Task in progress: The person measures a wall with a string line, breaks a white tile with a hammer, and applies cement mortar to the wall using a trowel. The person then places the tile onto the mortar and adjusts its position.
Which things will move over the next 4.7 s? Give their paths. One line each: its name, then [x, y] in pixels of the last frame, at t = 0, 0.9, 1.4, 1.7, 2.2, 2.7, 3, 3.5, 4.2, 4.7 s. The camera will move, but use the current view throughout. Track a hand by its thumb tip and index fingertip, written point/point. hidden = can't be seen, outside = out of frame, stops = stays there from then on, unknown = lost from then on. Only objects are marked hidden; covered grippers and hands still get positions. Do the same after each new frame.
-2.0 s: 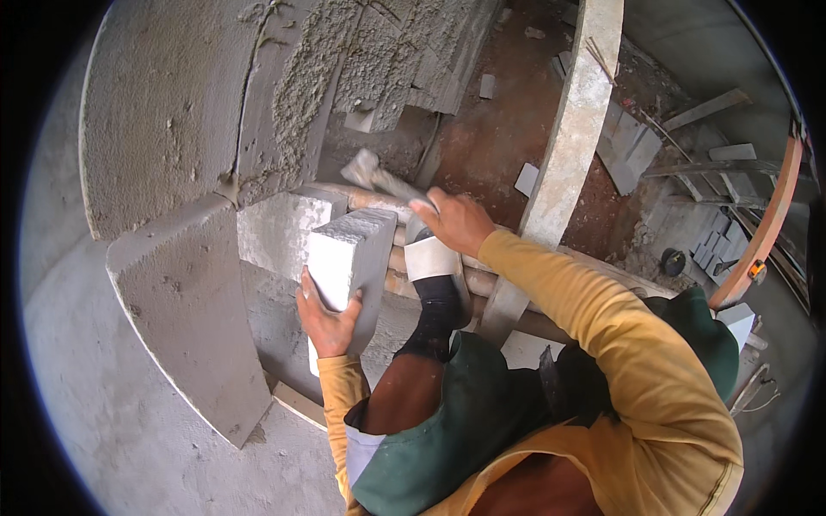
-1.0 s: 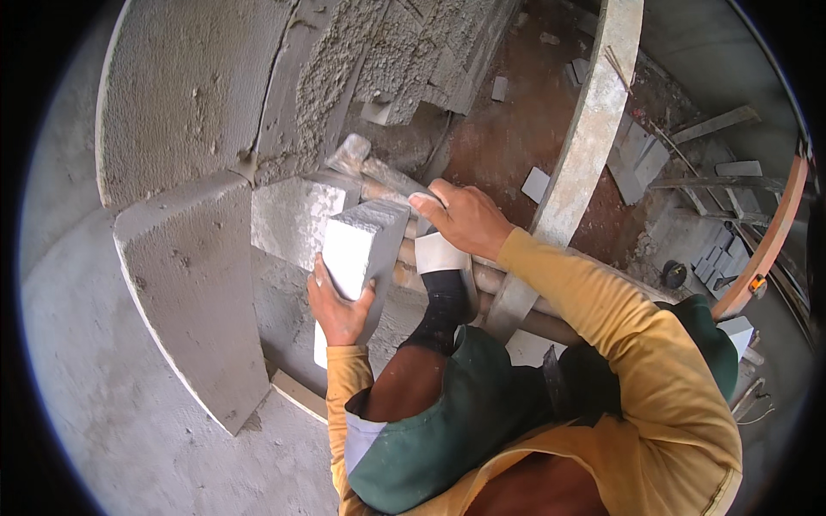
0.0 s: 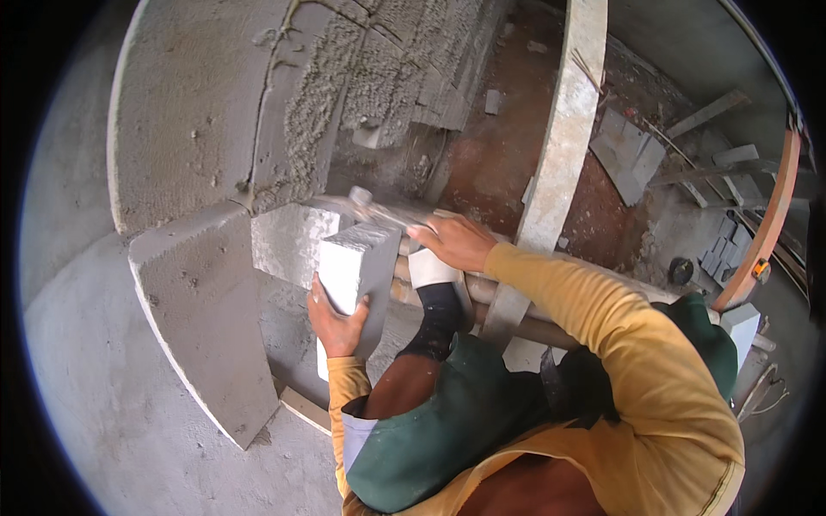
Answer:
hammer: [385, 213] [381, 214] [377, 199] [389, 216] [392, 207] [411, 235] [404, 232] [383, 215] [479, 203] [691, 342]
left hand: [363, 300]/[314, 273] [363, 302]/[315, 276] [365, 303]/[316, 275] [365, 301]/[316, 275] [364, 300]/[315, 273] [365, 300]/[315, 273] [364, 301]/[315, 274] [365, 301]/[316, 274] [356, 302]/[310, 277] [394, 218]/[351, 178]
right hand: [412, 231]/[431, 228] [403, 223]/[425, 226] [401, 218]/[423, 224] [409, 225]/[433, 226] [421, 228]/[439, 224] [424, 246]/[444, 238] [424, 238]/[444, 231] [404, 230]/[428, 230] [517, 223]/[538, 210] [677, 354]/[671, 359]

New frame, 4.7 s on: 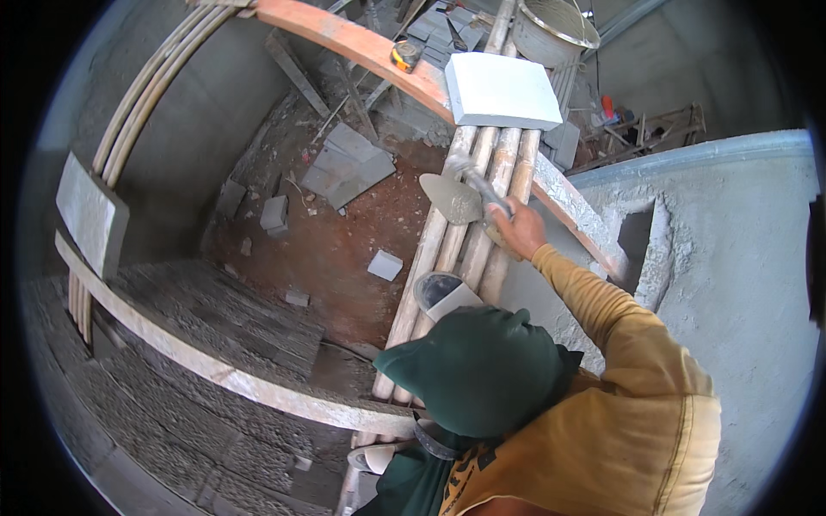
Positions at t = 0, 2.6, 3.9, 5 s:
hammer: [480, 184] hidden hidden [518, 177]
mortar bucket: [555, 28] [221, 291] outside [276, 439]
left hand: [344, 479]/[315, 498] outside [355, 504]/[354, 508] [316, 505]/[313, 495]
right hand: [491, 211]/[503, 208] [118, 174]/[105, 164] outside [492, 239]/[500, 216]

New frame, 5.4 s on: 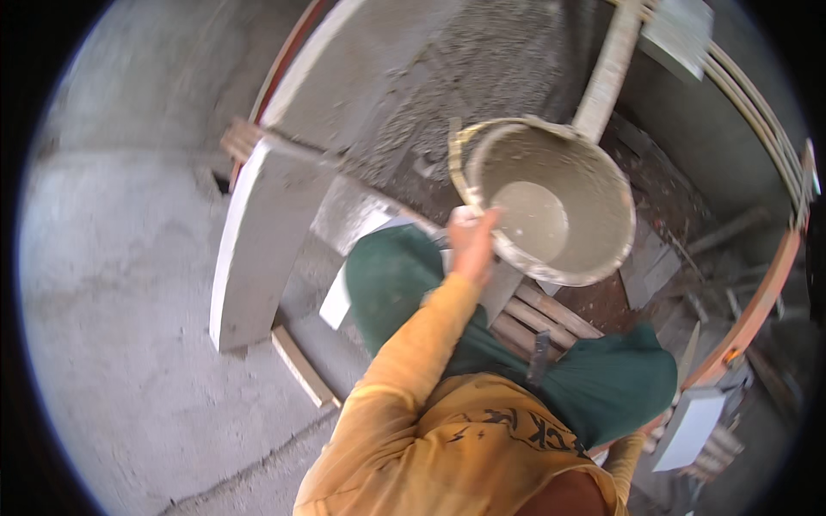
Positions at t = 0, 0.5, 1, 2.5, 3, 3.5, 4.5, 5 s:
trowel with wooden handle: [688, 355] [615, 197] hidden [232, 395] [202, 326] [218, 330] [213, 314] [213, 347]
mortar bucket: [549, 203] [418, 202] [195, 202] [167, 373] [267, 405] [364, 456] [345, 422] [343, 417]
left hand: [498, 209]/[487, 209] [446, 220]/[426, 238] [165, 212]/[183, 231] [177, 411]/[183, 421] [278, 450]/[286, 454] [373, 497]/[376, 503] [352, 465]/[358, 470] [352, 467]/[358, 472]
right hand: [653, 394]/[659, 391] [680, 272]/[687, 252] [323, 307]/[376, 238] [202, 385]/[257, 370] [197, 311]/[214, 312] [233, 334]/[240, 318] [214, 288]/[215, 285] [219, 357]/[235, 364]

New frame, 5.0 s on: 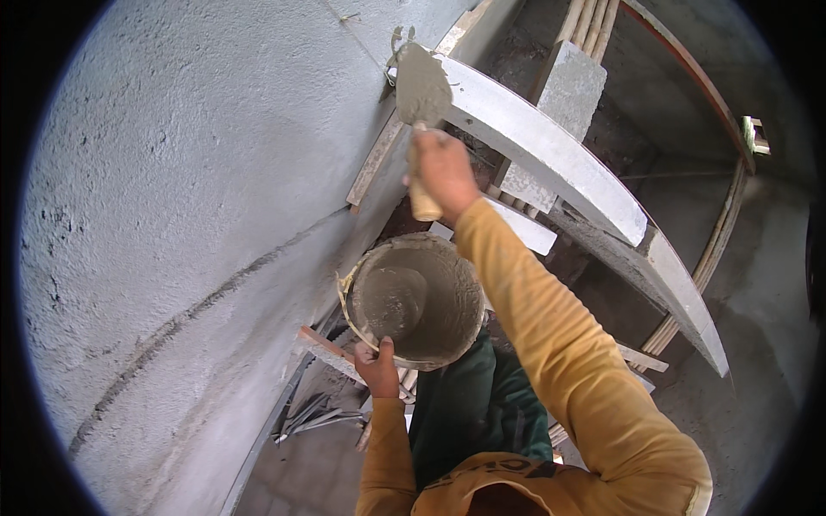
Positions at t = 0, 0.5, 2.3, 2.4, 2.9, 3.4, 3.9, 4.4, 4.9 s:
trowel with wooden handle: [422, 93] [438, 94] [432, 92] [424, 99] [449, 111] [474, 214] [459, 243] [479, 84] [527, 156]
mortar bucket: [416, 301] [409, 292] [412, 285] [415, 280] [420, 262] [444, 254] [474, 221] [409, 255] [428, 244]
left hand: [386, 339]/[379, 340] [381, 321]/[374, 322] [377, 310]/[375, 320] [379, 311]/[377, 316] [382, 286]/[378, 290] [442, 237]/[417, 248] [420, 220]/[407, 231] [365, 273]/[361, 281] [384, 255]/[377, 265]
right hand: [420, 127]/[410, 146] [447, 142]/[442, 159] [430, 142]/[430, 154] [425, 148]/[426, 163] [461, 159]/[459, 175] [487, 262]/[483, 244] [510, 273]/[507, 274] [516, 138]/[518, 126] [562, 222]/[564, 204]

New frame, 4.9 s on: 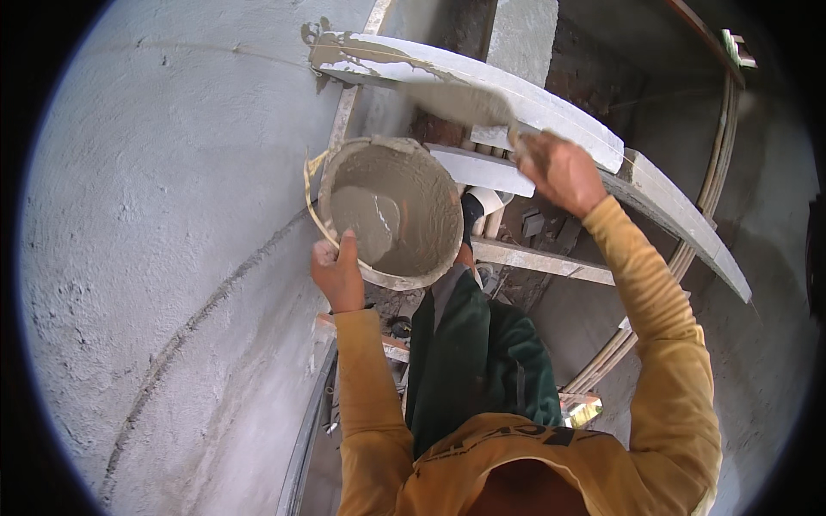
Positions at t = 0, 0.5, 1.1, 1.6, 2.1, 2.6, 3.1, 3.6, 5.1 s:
trowel with wooden handle: [465, 104] [418, 224] [470, 71] [471, 112] [346, 90] [473, 143] [439, 203] [420, 188] [498, 142]
mortar bucket: [390, 213] [424, 192] [400, 207] [390, 232] [379, 259] [393, 229] [403, 206] [405, 187] [413, 212]
left hand: [349, 234]/[346, 244] [372, 206]/[363, 220] [353, 236]/[350, 246] [350, 265]/[349, 269] [353, 286]/[352, 297] [359, 260]/[357, 262] [389, 225]/[380, 237] [357, 220]/[354, 226] [375, 239]/[371, 247]
right hand: [517, 162]/[517, 143] [464, 237]/[474, 228] [525, 129]/[527, 111] [490, 153]/[475, 168] [349, 138]/[363, 137] [501, 210]/[511, 192] [466, 218]/[472, 205] [485, 217]/[477, 223] [500, 201]/[492, 203]

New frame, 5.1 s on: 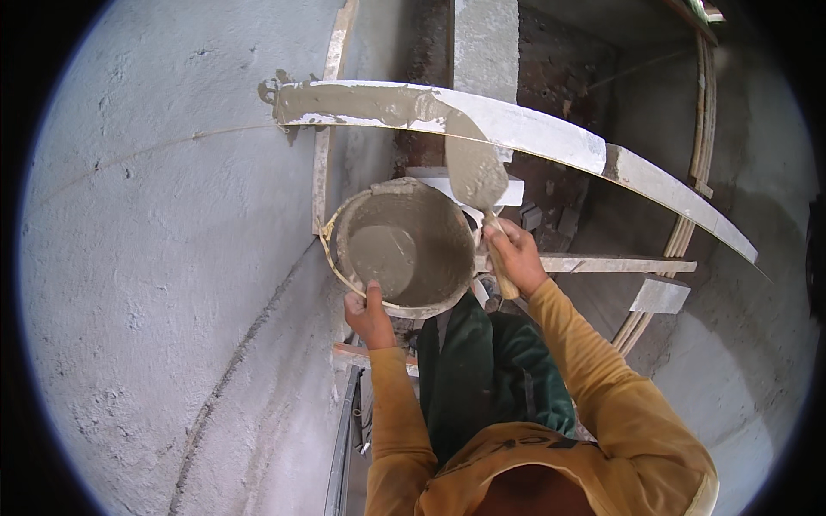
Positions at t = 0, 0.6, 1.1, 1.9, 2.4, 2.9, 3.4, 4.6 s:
trowel with wooden handle: [475, 168] [447, 254] [483, 131] [438, 268] [481, 121] [438, 151] [499, 166] [554, 396]
mortar bucket: [404, 249] [431, 250] [425, 229] [434, 235] [411, 235] [404, 248] [424, 231] [537, 373]
left hand: [372, 282]/[370, 289] [417, 280]/[407, 291] [384, 260]/[378, 269] [381, 263]/[374, 275] [366, 266]/[362, 280] [361, 276]/[358, 287] [382, 265]/[376, 272] [529, 380]/[522, 377]
right hand: [486, 228]/[479, 229] [472, 282]/[481, 277] [530, 205]/[532, 186] [490, 284]/[492, 280] [530, 186]/[532, 165] [460, 211]/[457, 218] [524, 227]/[515, 229] [557, 411]/[547, 400]

